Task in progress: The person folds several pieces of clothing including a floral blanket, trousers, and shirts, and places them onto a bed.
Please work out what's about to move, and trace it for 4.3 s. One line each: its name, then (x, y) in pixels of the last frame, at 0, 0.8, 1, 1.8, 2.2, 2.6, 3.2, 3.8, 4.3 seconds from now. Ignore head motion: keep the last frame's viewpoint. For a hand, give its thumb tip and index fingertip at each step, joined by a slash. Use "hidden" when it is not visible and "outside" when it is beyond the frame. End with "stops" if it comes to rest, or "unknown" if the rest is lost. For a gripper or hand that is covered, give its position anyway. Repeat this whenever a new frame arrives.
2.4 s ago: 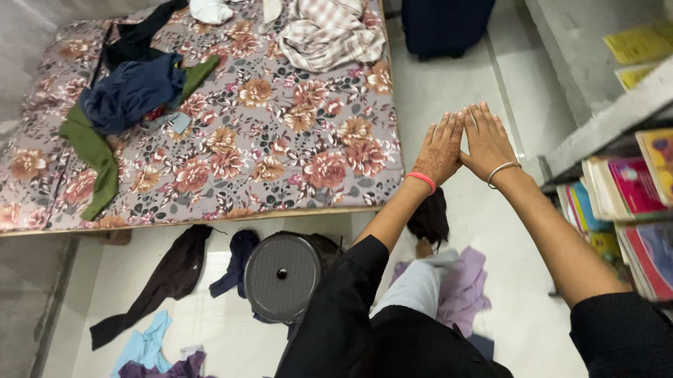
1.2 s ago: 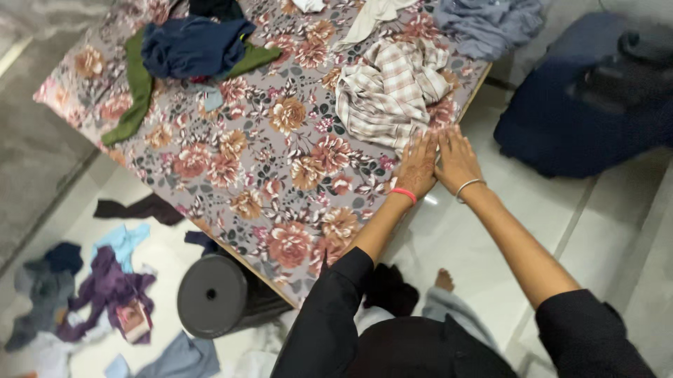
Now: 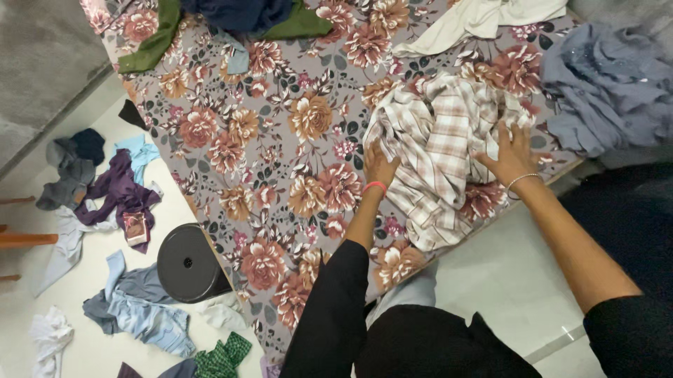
white and brown plaid shirt: (440, 152) (439, 164) (431, 147) outside outside stops
left hand: (401, 158)/(375, 136) (443, 155)/(431, 158) (429, 136)/(421, 132) outside outside outside outside (541, 13)/outside (565, 118)/(551, 88)
right hand: (475, 157)/(503, 121) (443, 146)/(465, 133) (434, 130)/(448, 115) outside outside outside outside outside (588, 112)/(623, 77)

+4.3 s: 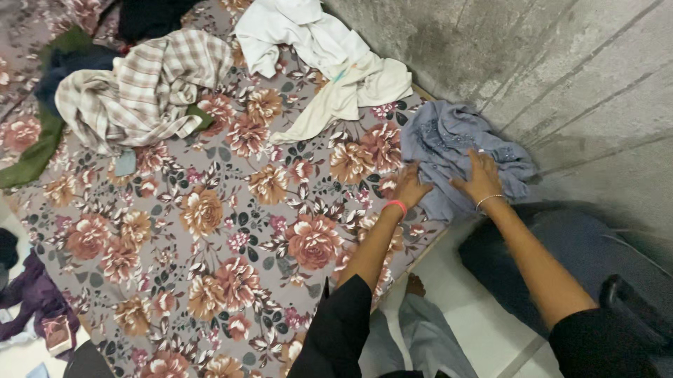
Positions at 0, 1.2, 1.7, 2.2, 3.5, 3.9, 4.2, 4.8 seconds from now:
blue-grey shirt: (463, 155) (384, 162) (319, 176) (257, 170) (128, 92) stops
cream garment: (349, 92) (349, 92) (349, 92) (349, 92) (349, 92) (349, 92) (354, 103) (311, 122)
left hand: (434, 187)/(417, 159) (354, 173)/(371, 164) (271, 181)/(293, 175) (212, 181)/(229, 185) (220, 110)/(206, 101) (310, 123)/(292, 112) (338, 137)/(311, 116) (287, 124)/(306, 127)
right hand: (449, 181)/(469, 147) (377, 192)/(379, 171) (328, 152)/(322, 158) (266, 138)/(264, 143) (204, 99)/(197, 88) (340, 111)/(331, 89) (378, 115)/(367, 86) (309, 103)/(303, 99)

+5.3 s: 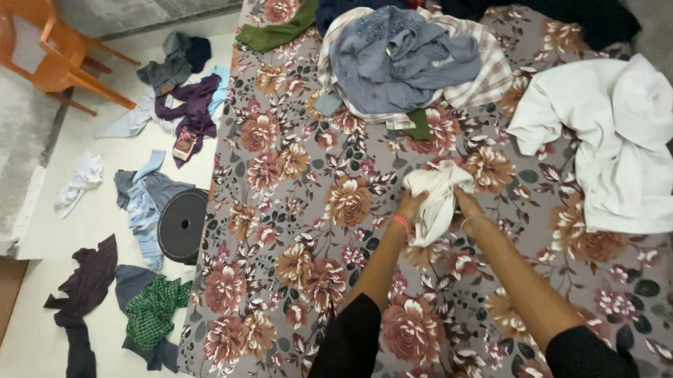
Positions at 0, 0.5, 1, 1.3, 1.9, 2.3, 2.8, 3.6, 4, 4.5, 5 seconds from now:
cream garment: (436, 197) (425, 27) stops
white sweatshirt: (605, 131) (605, 131) (605, 131) (600, 123) (605, 131) (590, 170) (516, 195) (304, 274) (184, 331) (104, 332) (96, 298)
left hand: (429, 191)/(417, 187) (390, 57)/(383, 41) (499, 131)/(496, 118) (541, 150)/(532, 134) (536, 150)/(540, 124) (516, 207)/(524, 190) (470, 201)/(491, 192) (257, 292)/(260, 274) outside/(179, 339) (126, 348)/(105, 334) (114, 321)/(100, 314)
right hand: (454, 186)/(444, 195) (412, 67)/(425, 63) (514, 126)/(522, 117) (568, 149)/(606, 113) (593, 160)/(606, 136) (627, 179)/(632, 172) (550, 190)/(534, 182) (300, 273)/(291, 268) (199, 304)/(193, 299) (113, 320)/(105, 311) (100, 276)/(92, 275)

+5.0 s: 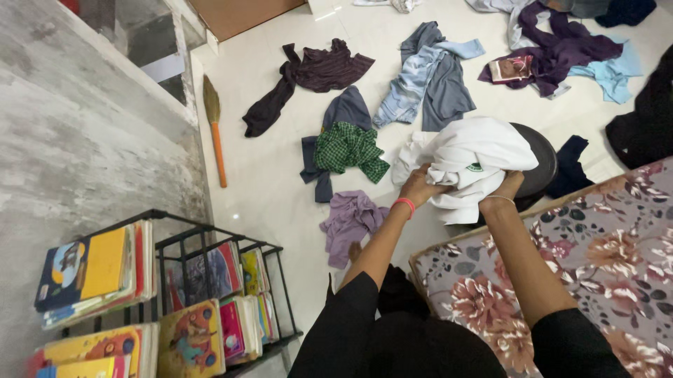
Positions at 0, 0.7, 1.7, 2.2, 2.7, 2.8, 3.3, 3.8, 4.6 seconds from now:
white sweatshirt: (478, 165) (449, 71) outside outside outside outside outside outside outside
left hand: (452, 191)/(434, 164) (426, 106)/(428, 90) (542, 20)/(549, 12) (627, 4)/outside outside outside outside outside outside
right hand: (511, 158)/(496, 144) (492, 71)/(481, 60) outside outside outside outside outside outside outside

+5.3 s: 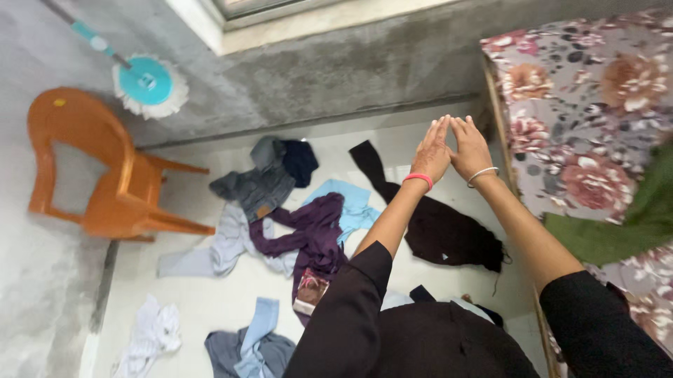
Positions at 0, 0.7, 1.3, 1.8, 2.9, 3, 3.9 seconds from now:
purple shirt: (310, 236) (310, 236) (310, 236) (316, 236) (311, 220) (312, 215) (301, 185)
left hand: (442, 144)/(445, 114) (275, 217)/(256, 208) (291, 248)/(278, 244) (327, 252)/(308, 252) (309, 225)/(287, 222) (304, 220)/(298, 213) (305, 210)/(301, 206)
right hand: (445, 148)/(454, 119) (291, 195)/(284, 172) (306, 223)/(298, 209) (331, 239)/(314, 225) (310, 211)/(308, 214) (312, 206)/(310, 209) (304, 180)/(301, 183)

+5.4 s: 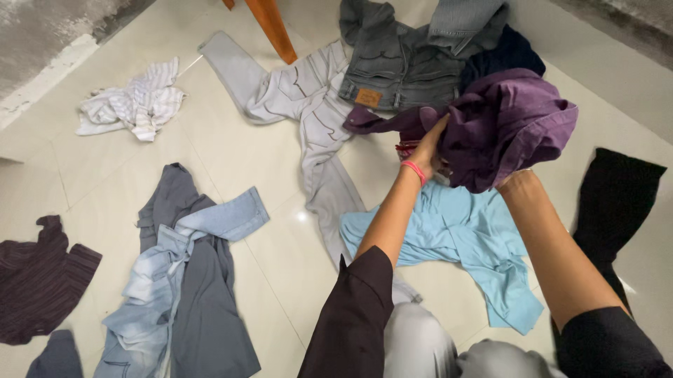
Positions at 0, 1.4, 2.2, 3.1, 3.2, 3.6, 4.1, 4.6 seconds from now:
purple shirt: (503, 128) outside hidden hidden hidden hidden hidden hidden
left hand: (446, 116)/(461, 118) outside unknown

